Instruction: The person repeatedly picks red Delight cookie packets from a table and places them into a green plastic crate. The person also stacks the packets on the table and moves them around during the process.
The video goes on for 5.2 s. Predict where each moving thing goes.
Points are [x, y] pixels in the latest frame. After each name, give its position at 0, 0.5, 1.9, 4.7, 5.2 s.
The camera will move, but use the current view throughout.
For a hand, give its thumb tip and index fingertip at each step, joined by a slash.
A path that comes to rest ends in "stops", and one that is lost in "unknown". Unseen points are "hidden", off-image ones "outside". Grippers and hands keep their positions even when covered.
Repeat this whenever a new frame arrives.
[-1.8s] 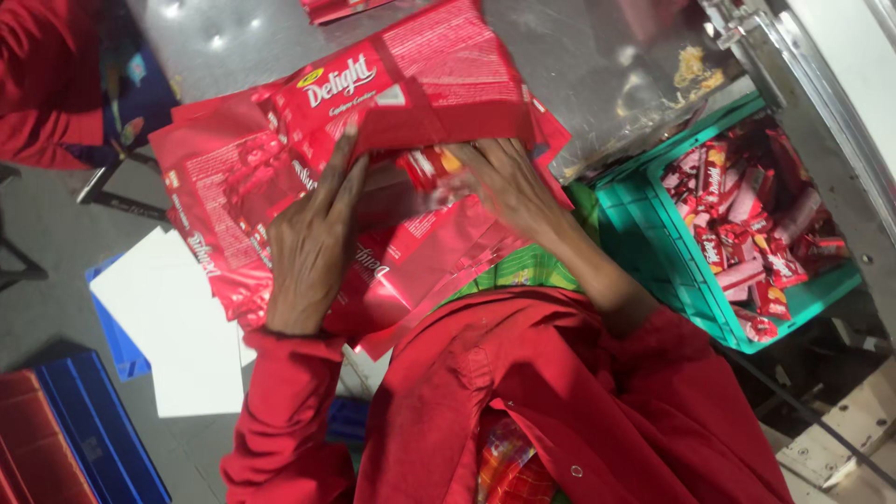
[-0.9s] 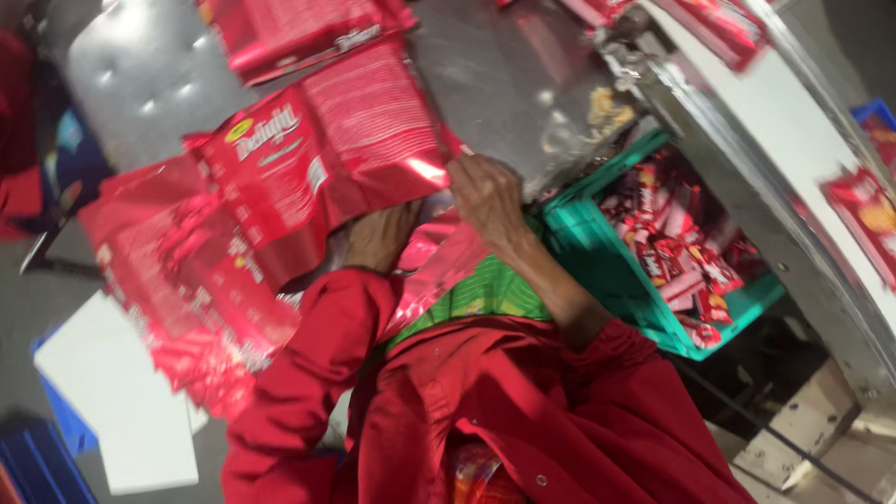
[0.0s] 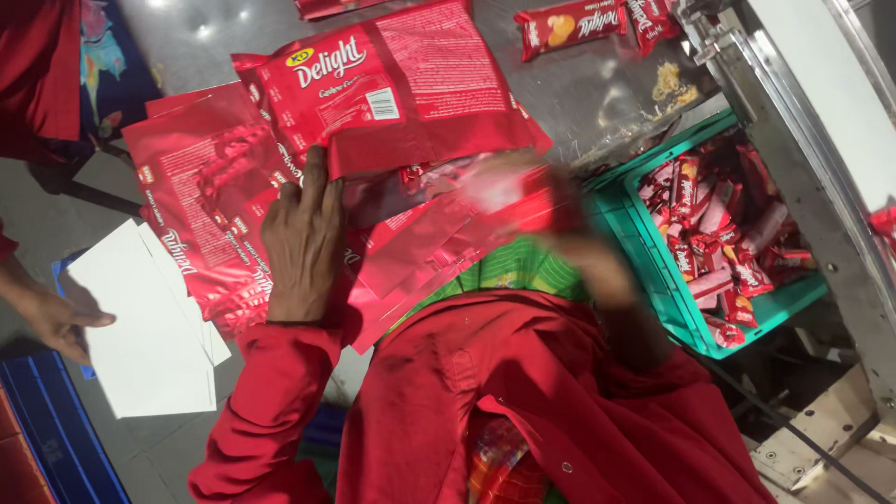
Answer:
large red Delight pouch: [392, 95] [354, 86] hidden hidden hidden
large red Delight pouch: hidden hidden [397, 157] [414, 94] [450, 144]
left hand: [331, 204]/[332, 181] [375, 220]/[380, 179] [356, 188]/[347, 168] [352, 226]/[366, 153] [451, 266]/[478, 220]
right hand: [509, 223]/[511, 169] [424, 183]/[420, 158] [412, 5]/outside unknown

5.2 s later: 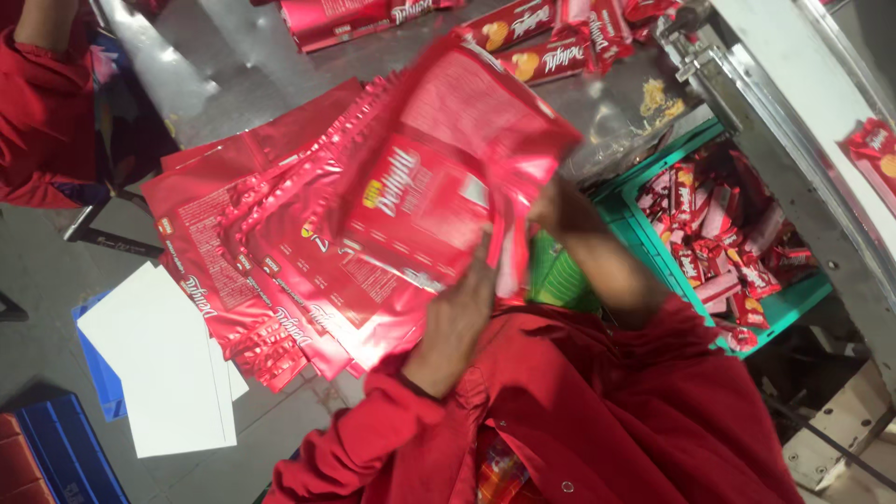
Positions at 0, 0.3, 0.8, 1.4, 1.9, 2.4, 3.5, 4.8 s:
large red Delight pouch: [451, 168] [418, 154] [393, 132] [373, 134] [375, 147] [373, 144] [377, 143] [403, 121]
left hand: [459, 284]/[482, 238] [440, 271]/[451, 207] [411, 240]/[431, 175] [318, 264]/[357, 220] [293, 250]/[328, 210] [314, 242]/[325, 196] [297, 249]/[312, 187] [370, 252]/[390, 205]
right hand: [474, 187]/[489, 177] [430, 169]/[443, 150] [391, 203]/[383, 170] [384, 221]/[368, 190] [680, 85]/[677, 59] [520, 77]/[527, 44] [640, 77]/[657, 46] [453, 171]/[449, 159]

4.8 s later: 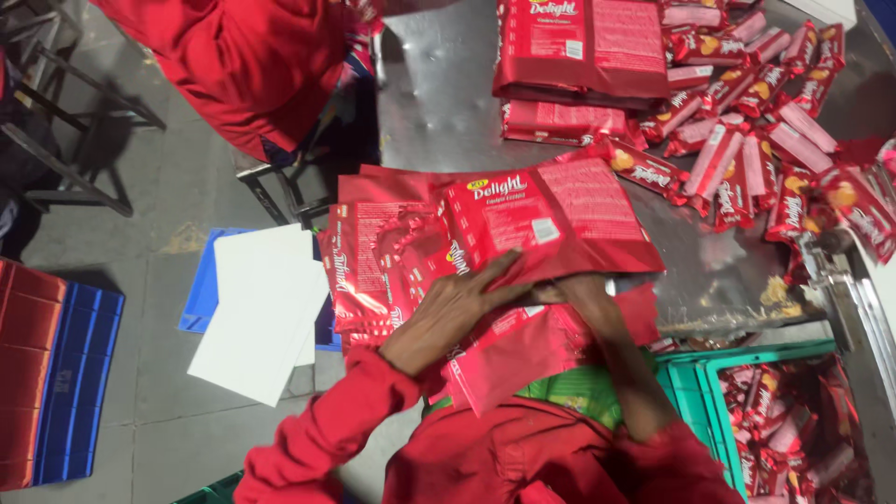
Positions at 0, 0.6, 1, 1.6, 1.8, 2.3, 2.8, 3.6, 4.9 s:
large red Delight pouch: [549, 221] [513, 231] [522, 234] [518, 232] [515, 232] [524, 233] [530, 239] [546, 243] [538, 224]
small red cookie packet: hidden hidden hidden hidden hidden hidden hidden [566, 327] [518, 273]
left hand: [485, 307]/[524, 278] [438, 315]/[456, 300] [436, 299]/[469, 273] [434, 298]/[467, 269] [432, 298]/[465, 267] [441, 290]/[462, 273] [444, 300]/[473, 265] [509, 337]/[542, 308] [476, 309]/[514, 257]
right hand: [559, 278]/[559, 267] [533, 296]/[535, 290] outside outside/[862, 281] outside/[847, 285] outside unknown

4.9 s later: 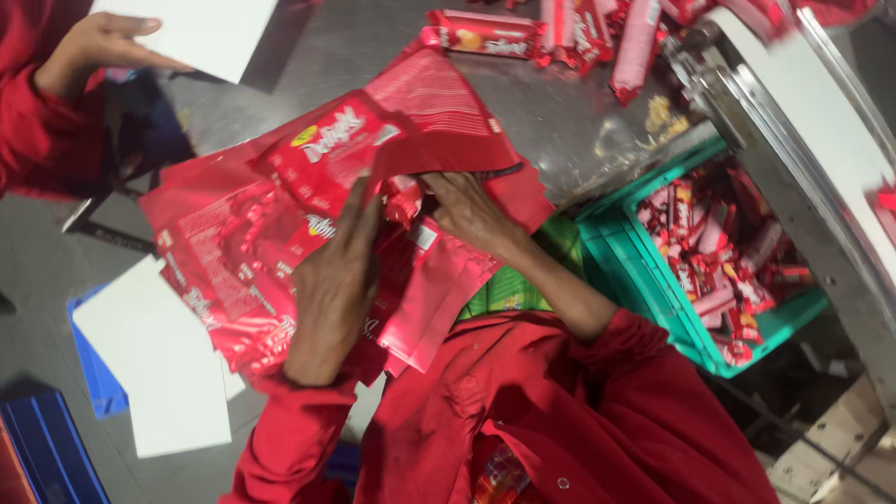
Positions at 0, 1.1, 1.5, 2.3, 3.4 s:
large red Delight pouch: [392, 140] [372, 156] [381, 147] [379, 156] [390, 138]
small red cookie packet: hidden outside [679, 157] hidden hidden
left hand: [363, 262]/[372, 192] [330, 284]/[347, 246] [346, 259]/[353, 207] [359, 278]/[373, 253] [395, 270]/[411, 219]
right hand: [435, 211]/[415, 165] [719, 199]/[744, 154] [671, 188]/[663, 153] [726, 159]/[756, 126] [444, 209]/[441, 198]

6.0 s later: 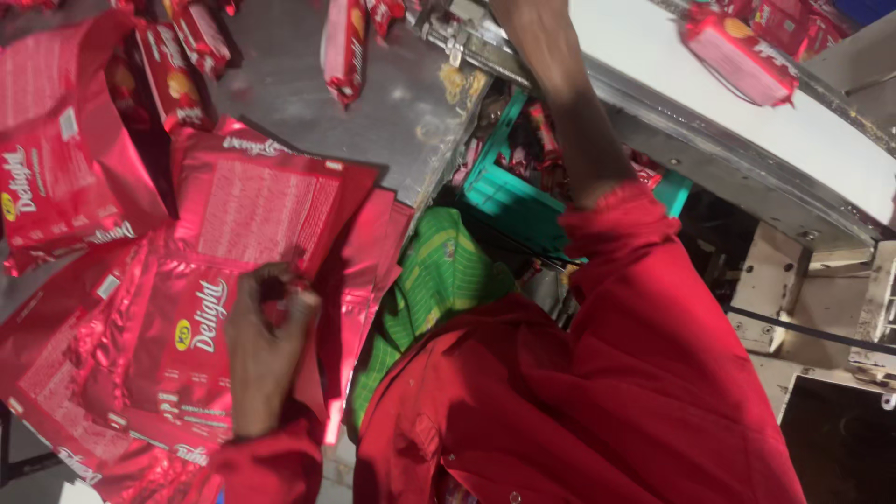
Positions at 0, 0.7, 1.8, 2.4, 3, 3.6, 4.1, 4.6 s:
large red Delight pouch: [245, 266] [226, 279] [309, 187] [274, 181] [238, 245] [240, 248] [255, 229] [256, 236]
small red cookie packet: [739, 59] outside hidden hidden hidden hidden hidden hidden
small red cookie packet: hidden hidden hidden hidden hidden hidden [611, 16] [361, 289]
left hand: [305, 296]/[284, 276] [256, 350]/[228, 303] [352, 279]/[337, 263] [298, 274]/[261, 236] [237, 402]/[248, 359] [216, 382]/[215, 333] [235, 350]/[160, 298] [291, 375]/[290, 318]
right hand: [499, 34]/[519, 9] [508, 11]/outside [378, 181]/[375, 156] [328, 218]/[317, 193] [397, 267]/[374, 236] unknown

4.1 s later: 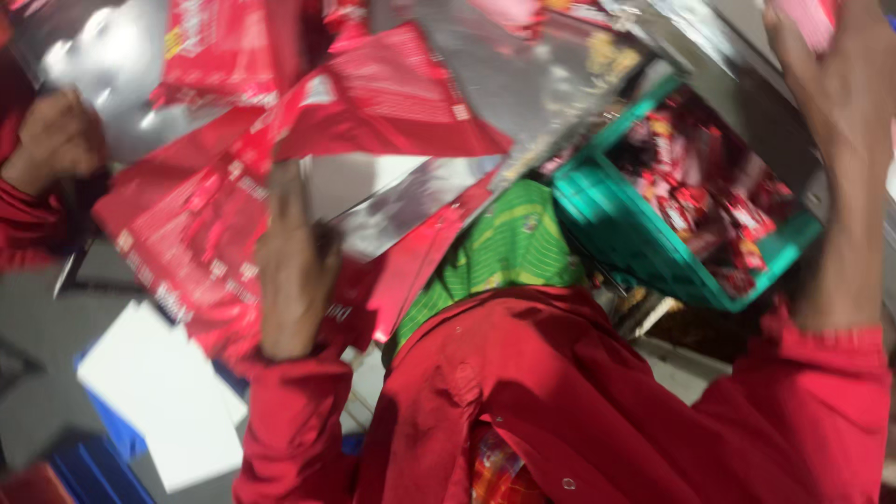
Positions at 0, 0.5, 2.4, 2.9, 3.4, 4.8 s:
large red Delight pouch: [378, 133] [377, 140] [354, 139] [355, 144] [391, 112] [360, 136]
small red cookie packet: [809, 20] [440, 229] hidden hidden hidden hidden
bunch of small red cookie packets: hidden hidden hidden [486, 254] [439, 204] hidden
left hand: [326, 236]/[286, 164] [362, 277]/[381, 224] [329, 261]/[318, 195] [354, 263]/[364, 218] [394, 256]/[391, 200] [360, 256]/[365, 218]
right hand: [779, 40]/[803, 19] [458, 129]/[434, 142] [733, 12]/outside [477, 159]/[452, 177] [435, 136]/[429, 141] outside

